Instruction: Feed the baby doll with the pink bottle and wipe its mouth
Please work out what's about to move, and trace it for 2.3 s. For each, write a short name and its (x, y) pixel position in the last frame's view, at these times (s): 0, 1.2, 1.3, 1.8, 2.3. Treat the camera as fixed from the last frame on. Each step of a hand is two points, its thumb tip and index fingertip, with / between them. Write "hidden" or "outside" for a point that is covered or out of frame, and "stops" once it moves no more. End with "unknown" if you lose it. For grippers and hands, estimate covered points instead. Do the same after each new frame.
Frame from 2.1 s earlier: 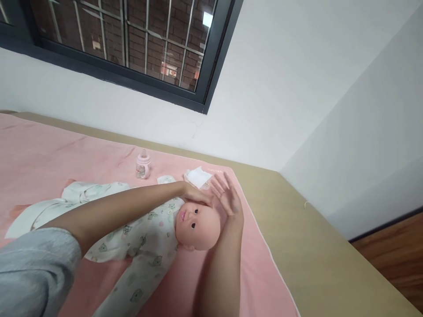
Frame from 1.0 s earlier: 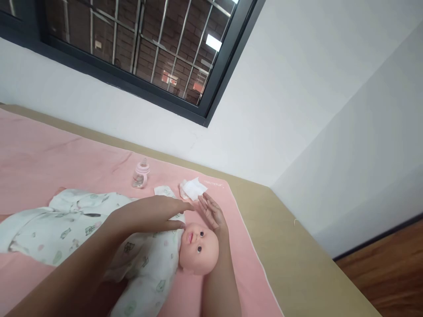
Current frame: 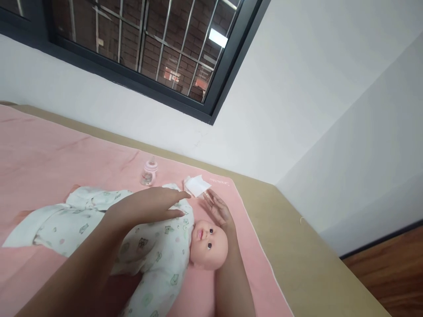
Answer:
white tissue: (198, 185) (180, 202) (177, 209) (173, 205) (180, 213)
left hand: (182, 212)/(189, 199) (180, 207)/(193, 177) (178, 204)/(191, 184) (167, 200)/(179, 187) (179, 217)/(177, 223)
right hand: (213, 200)/(210, 190) (187, 206)/(182, 201) (184, 208)/(182, 196) (192, 206)/(189, 206) (195, 205)/(194, 191)

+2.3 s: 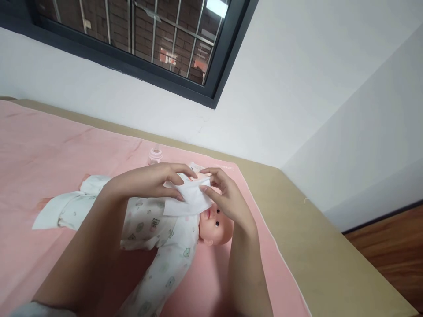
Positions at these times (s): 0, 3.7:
right hand: (202, 187)/(200, 174) (239, 196)/(238, 194)

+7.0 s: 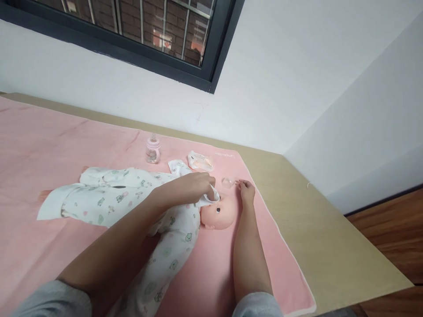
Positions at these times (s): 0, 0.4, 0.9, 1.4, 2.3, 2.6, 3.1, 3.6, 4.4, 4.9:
white tissue: (209, 198) (206, 189) (206, 192) (204, 194) (207, 201) (209, 197) (208, 197) (194, 175) (170, 158) (184, 149)
left hand: (194, 194)/(202, 205) (187, 185)/(199, 195) (187, 187)/(201, 196) (189, 189)/(194, 195) (201, 197)/(199, 204) (197, 189)/(209, 201) (194, 191)/(202, 201) (183, 173)/(194, 184) (142, 149)/(149, 143) (142, 151)/(148, 144)
right hand: (241, 183)/(239, 181) (240, 183)/(239, 181) (241, 183)/(239, 181) (240, 183)/(239, 182) (241, 184)/(239, 181) (241, 183)/(239, 181) (240, 183)/(238, 181) (226, 165)/(229, 151) (205, 158)/(206, 150) (205, 155)/(208, 152)

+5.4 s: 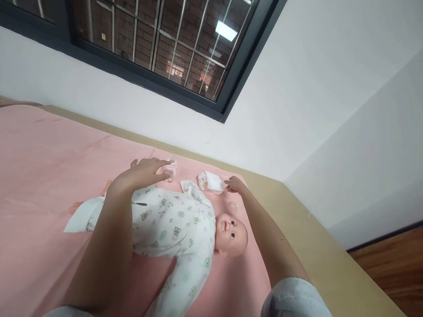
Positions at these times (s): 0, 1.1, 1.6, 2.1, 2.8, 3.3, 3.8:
pink baby bottle: (169, 170) (172, 170) (195, 175) (215, 205) (220, 216) (260, 195) (251, 207)
clear bottle cap: (233, 207) hidden (246, 196) (234, 197) (226, 204) (271, 188) (258, 202)
left hand: (170, 173)/(171, 163) (174, 174)/(172, 163) (199, 180)/(202, 167) (211, 217)/(228, 191) (216, 234)/(223, 186) (237, 275)/(247, 249) outside

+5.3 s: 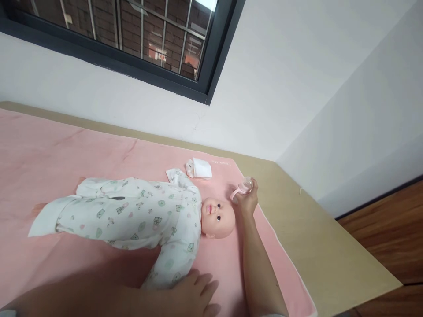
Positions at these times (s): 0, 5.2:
right hand: (234, 188)/(251, 180) (248, 191)/(253, 179)

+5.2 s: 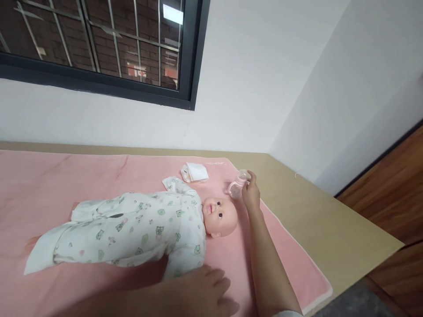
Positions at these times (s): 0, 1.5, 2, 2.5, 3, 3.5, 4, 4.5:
left hand: outside/(236, 308) (197, 274)/(185, 302) unknown
right hand: (246, 185)/(248, 172) (245, 177)/(250, 168) (245, 178)/(248, 168) (248, 177)/(249, 168) (247, 177)/(248, 169) (247, 178)/(248, 170) (239, 178)/(248, 171) (239, 178)/(249, 170)

